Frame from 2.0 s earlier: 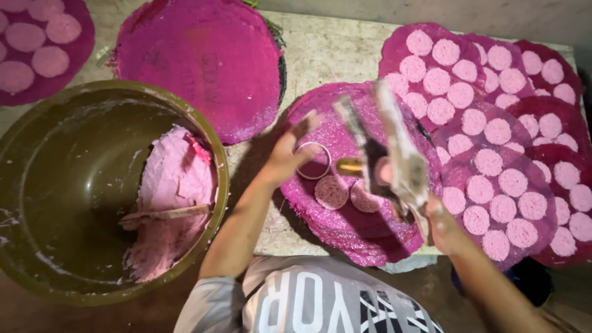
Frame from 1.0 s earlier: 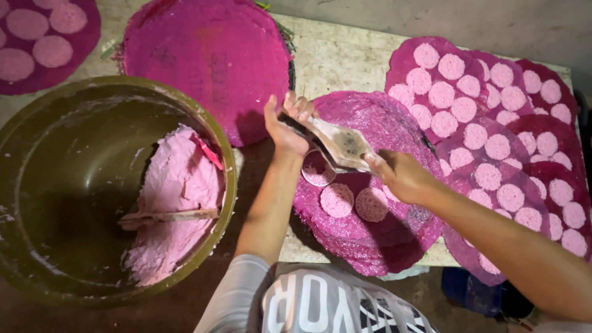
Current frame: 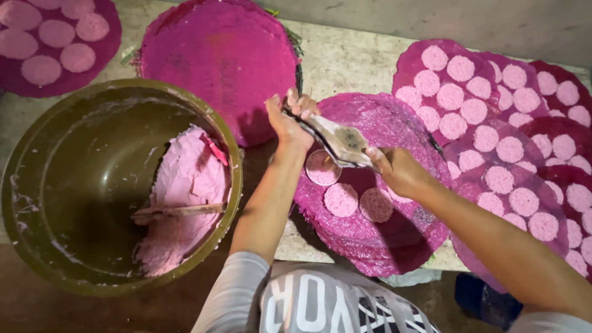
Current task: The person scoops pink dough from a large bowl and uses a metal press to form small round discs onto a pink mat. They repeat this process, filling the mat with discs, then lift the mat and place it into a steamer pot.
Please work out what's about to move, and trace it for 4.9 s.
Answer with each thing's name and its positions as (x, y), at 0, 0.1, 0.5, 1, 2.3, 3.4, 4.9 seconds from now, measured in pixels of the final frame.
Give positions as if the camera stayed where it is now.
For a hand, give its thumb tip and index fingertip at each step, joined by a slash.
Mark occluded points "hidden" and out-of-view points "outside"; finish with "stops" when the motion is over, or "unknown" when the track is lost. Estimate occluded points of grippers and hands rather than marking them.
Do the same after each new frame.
metal dough press with brass nozzle: (344, 144) (341, 140) (352, 138) (437, 180) (441, 224) (74, 282) (19, 247)
white ring mold: (323, 167) (323, 167) (323, 167) (325, 169) (331, 133) stops
wooden dough spatula: (179, 212) (179, 212) (179, 212) (179, 212) (179, 212) (179, 212) (160, 212)
left hand: (275, 90)/(289, 104) (272, 86)/(287, 99) (298, 130)/(307, 128) (315, 187)/(325, 138) (404, 231)/(428, 185) (74, 305)/(106, 281) (53, 240)/(23, 230)
right hand: (365, 147)/(375, 171) (370, 147)/(373, 166) (382, 150)/(377, 167) (448, 217)/(417, 208) (446, 267)/(436, 252) (180, 198)/(159, 198) (176, 215)/(154, 206)

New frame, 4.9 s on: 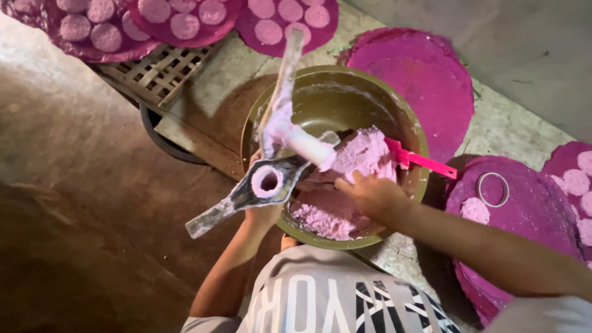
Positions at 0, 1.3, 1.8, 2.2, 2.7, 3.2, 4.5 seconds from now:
metal dough press with brass nozzle: (270, 166) (282, 145) (303, 155) (299, 150) (303, 149) (292, 146) (305, 152)
wooden dough spatula: (335, 185) (382, 183) (360, 172) (369, 164) (369, 170) (359, 156) (363, 172)
left hand: (293, 173)/(280, 155) (297, 155)/(285, 131) (307, 171)/(311, 146) (308, 164)/(304, 140) (310, 177)/(310, 134) (311, 160)/(310, 139) (312, 168)/(312, 135)
right hand: (360, 195)/(344, 180) (426, 202)/(402, 177) (358, 189)/(339, 170) (355, 175)/(356, 168) (352, 181)/(339, 159) (401, 171)/(380, 154) (356, 180)/(350, 166)

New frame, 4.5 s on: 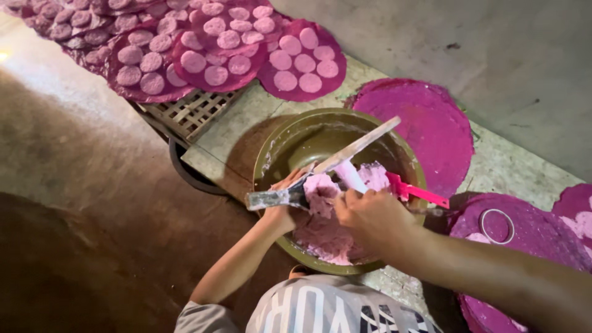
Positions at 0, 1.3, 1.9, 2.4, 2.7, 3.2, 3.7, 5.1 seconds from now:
metal dough press with brass nozzle: (310, 185) (276, 146) (261, 137) (434, 260) (513, 332) (557, 315) outside (567, 285)
wooden dough spatula: (361, 202) (319, 208) (343, 220) (362, 234) (374, 243) stops
stack of round magenta mesh mats: (520, 261) (520, 261) (520, 261) (520, 261) (520, 261) (520, 261) (506, 277) (554, 289)
left hand: (316, 200)/(316, 170) (291, 158)/(270, 127) (280, 153)/(275, 139) (404, 283)/(418, 251) (457, 322)/(457, 298) (531, 317)/(531, 291) (455, 208)/(452, 199) (519, 221)/(531, 211)
right hand: (354, 209)/(349, 196) (346, 220)/(335, 195) (372, 242)/(352, 217) (533, 243)/(530, 203) outside outside/(554, 317) outside outside/(572, 326)

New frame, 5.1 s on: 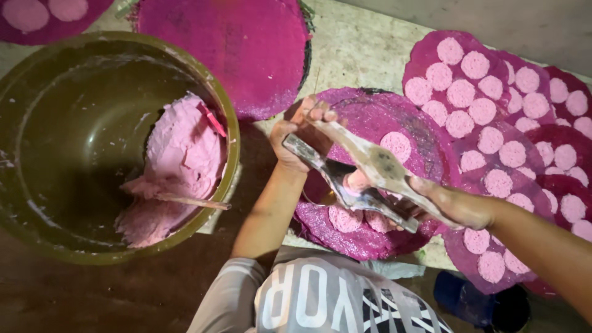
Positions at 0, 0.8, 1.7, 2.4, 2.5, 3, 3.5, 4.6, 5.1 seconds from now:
metal dough press with brass nozzle: (368, 174) (359, 166) (351, 160) (435, 203) (455, 210) (489, 241) (408, 209) (377, 176) (383, 167)
white ring mold: (317, 188) (317, 188) (317, 188) (322, 193) (322, 195) (359, 187) (365, 195) stops
left hand: (291, 126)/(305, 110) (280, 107)/(300, 108) (276, 91)/(294, 96) (316, 216)/(322, 160) (319, 218)/(325, 163) (353, 208)/(369, 154) (351, 125)/(393, 131) (318, 103)/(329, 120) (328, 102)/(336, 119)
right hand: (419, 183)/(400, 202) (391, 176)/(389, 184) (383, 171)/(384, 192) (452, 251)/(422, 200) (479, 264)/(452, 204) (505, 301)/(454, 248) (438, 221)/(416, 247) (402, 188)/(392, 194) (410, 181)/(413, 206)

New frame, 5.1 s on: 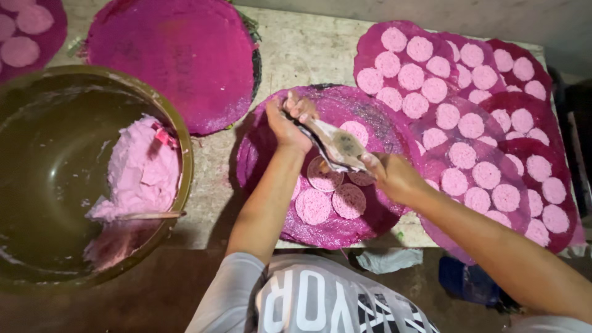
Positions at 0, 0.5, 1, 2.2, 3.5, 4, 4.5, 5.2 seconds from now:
metal dough press with brass nozzle: (339, 148) (335, 158) (447, 196) (312, 296) (68, 213) outside outside outside
white ring mold: (325, 174) (325, 174) (330, 181) (307, 136) stops
wooden dough spatula: (139, 216) (139, 216) (139, 216) (139, 216) hidden (127, 212) (56, 201) outside
left hand: (278, 97)/(288, 111) (285, 99)/(301, 107) (330, 204)/(332, 151) (304, 230)/(307, 186) (71, 248)/(77, 222) outside (8, 213)/outside outside
right hand: (366, 156)/(376, 181) (367, 167)/(358, 179) (455, 236)/(418, 212) (352, 332)/(346, 308) (81, 213)/outside (145, 212)/(157, 206) (92, 195)/(111, 183) (53, 216)/outside

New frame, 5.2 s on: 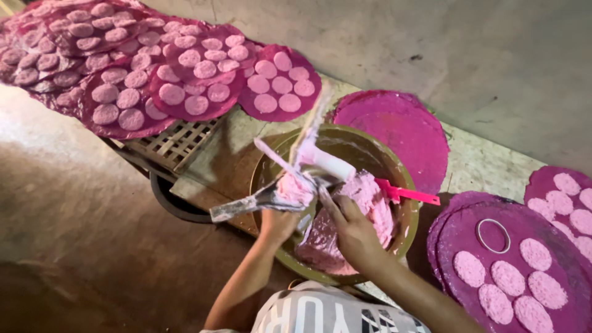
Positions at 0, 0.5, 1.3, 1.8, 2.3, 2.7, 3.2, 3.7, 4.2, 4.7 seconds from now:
metal dough press with brass nozzle: (292, 179) (274, 164) (304, 186) (300, 193) (293, 191) (302, 193) (292, 187) (278, 156) (280, 150) (421, 236)
wooden dough spatula: (313, 186) (319, 214) (351, 196) (361, 207) (363, 195) (377, 210) (370, 212) (320, 218) (331, 210) (331, 240)
left hand: (306, 193)/(303, 184) (289, 172)/(273, 152) (314, 193)/(306, 170) (310, 207)/(305, 172) (303, 199)/(288, 164) (312, 202)/(310, 178) (300, 198)/(293, 173) (289, 170)/(264, 140) (286, 165)/(267, 136) (379, 267)/(396, 252)
right hand: (348, 224)/(323, 195) (342, 238)/(331, 217) (370, 203)/(364, 201) (397, 223)/(387, 215) (409, 211)/(395, 199) (356, 212)/(352, 207) (370, 221)/(365, 210) (340, 237)/(332, 221) (350, 231)/(343, 212) (514, 229)/(454, 178)

